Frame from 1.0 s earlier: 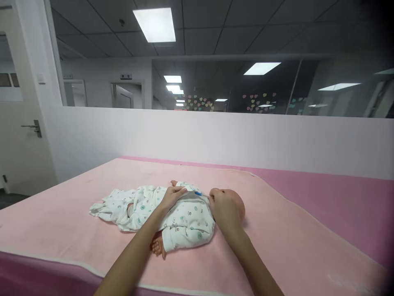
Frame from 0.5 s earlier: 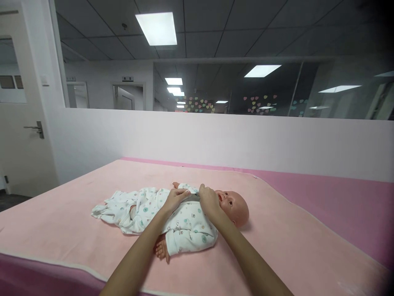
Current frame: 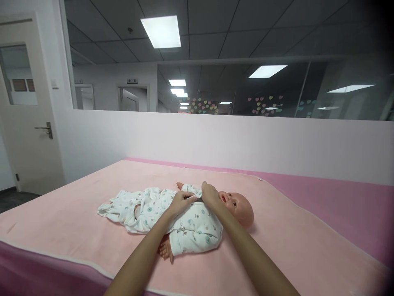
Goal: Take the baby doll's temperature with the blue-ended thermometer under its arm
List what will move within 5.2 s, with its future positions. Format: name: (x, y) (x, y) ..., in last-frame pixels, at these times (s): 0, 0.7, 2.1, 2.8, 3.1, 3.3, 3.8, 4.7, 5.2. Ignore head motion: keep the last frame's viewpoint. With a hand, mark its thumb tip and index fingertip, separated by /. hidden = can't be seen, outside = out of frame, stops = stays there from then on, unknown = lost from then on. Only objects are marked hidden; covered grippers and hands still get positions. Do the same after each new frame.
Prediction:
left hand: (197, 198)/(198, 203) (197, 199)/(200, 201) (169, 185)/(169, 181) (185, 191)/(180, 195) stops
right hand: (204, 192)/(204, 188) (199, 191)/(199, 189) (183, 185)/(186, 196) (189, 189)/(188, 193) (191, 187)/(189, 189) (235, 183)/(231, 184) unknown

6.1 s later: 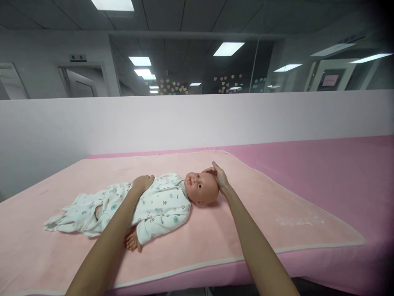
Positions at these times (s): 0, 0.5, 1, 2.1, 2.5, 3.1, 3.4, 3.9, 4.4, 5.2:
right hand: (214, 162)/(204, 172) (204, 167)/(201, 171) (203, 169)/(200, 169) (204, 167)/(200, 173) (206, 165)/(200, 164) (202, 169)/(197, 170) (203, 170)/(197, 169) (203, 171)/(197, 168) (202, 170)/(197, 172) (203, 170)/(200, 163)

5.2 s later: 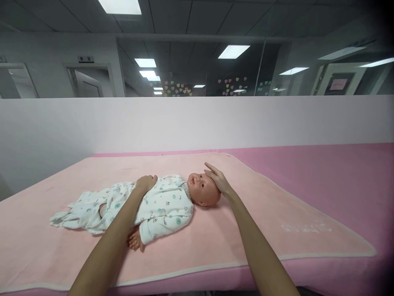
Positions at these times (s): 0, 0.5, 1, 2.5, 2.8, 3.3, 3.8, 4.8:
left hand: (156, 176)/(153, 183) (156, 176)/(153, 183) (156, 176)/(153, 183) (174, 185)/(173, 183) (169, 177)/(169, 180) (168, 179)/(169, 184) (168, 179)/(169, 185) (165, 176)/(166, 181)
right hand: (206, 172)/(203, 165) (206, 172)/(201, 173) (206, 172)/(201, 174) (207, 172)/(203, 172) (169, 201)/(166, 202) (164, 190)/(166, 184) (164, 189)/(165, 187) (177, 179)/(170, 177)

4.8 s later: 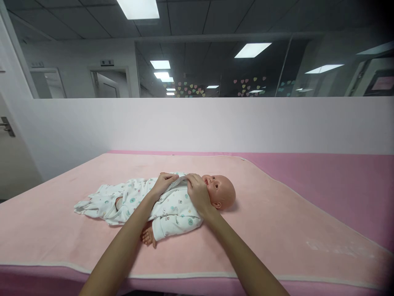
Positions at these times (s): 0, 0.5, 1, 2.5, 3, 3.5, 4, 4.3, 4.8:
blue-ended thermometer: hidden (195, 178) (188, 173) (183, 181) stops
left hand: (179, 176)/(179, 181) (182, 181)/(180, 188) (175, 175)/(175, 180) (170, 178)/(168, 184) (170, 179)/(167, 184) (170, 179)/(165, 184) stops
right hand: (190, 180)/(183, 178) (210, 167)/(208, 164) (207, 169)/(206, 167) (199, 174)/(201, 175) stops

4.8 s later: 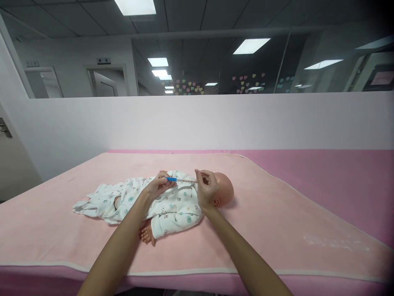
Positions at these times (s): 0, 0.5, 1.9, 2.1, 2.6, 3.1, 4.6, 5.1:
blue-ended thermometer: (182, 180) (183, 178) (220, 216) stops
left hand: (168, 180)/(163, 185) (169, 179)/(168, 182) (189, 188)/(192, 183) (189, 188)/(191, 182) (191, 188)/(193, 185) (191, 187)/(193, 185) (186, 189)/(193, 181) (184, 188)/(191, 181)
right hand: (197, 172)/(199, 174) (202, 169)/(204, 171) (193, 188)/(191, 190) (192, 190)/(189, 188) (194, 188)/(190, 185) (194, 187)/(191, 185) (193, 189)/(190, 179) (192, 188)/(189, 181)

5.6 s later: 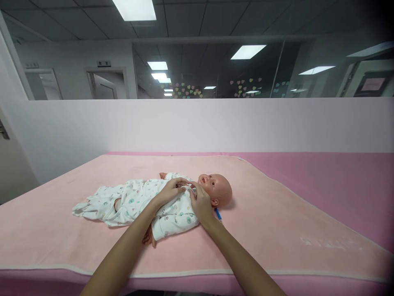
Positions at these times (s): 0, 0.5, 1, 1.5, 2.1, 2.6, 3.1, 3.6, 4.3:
left hand: (185, 189)/(191, 182) (184, 188)/(190, 187) (183, 189)/(189, 187) (184, 188)/(188, 188) (185, 188)/(190, 186) (186, 185)/(189, 185) (178, 186)/(181, 188) (176, 192)/(179, 187) (174, 194)/(178, 180)
right hand: (192, 189)/(189, 184) (192, 189)/(189, 184) (192, 191)/(189, 183) (193, 189)/(189, 183) (193, 189)/(189, 184) (192, 190)/(188, 184) (187, 191)/(182, 185) (179, 189)/(178, 187) (179, 189)/(178, 190)

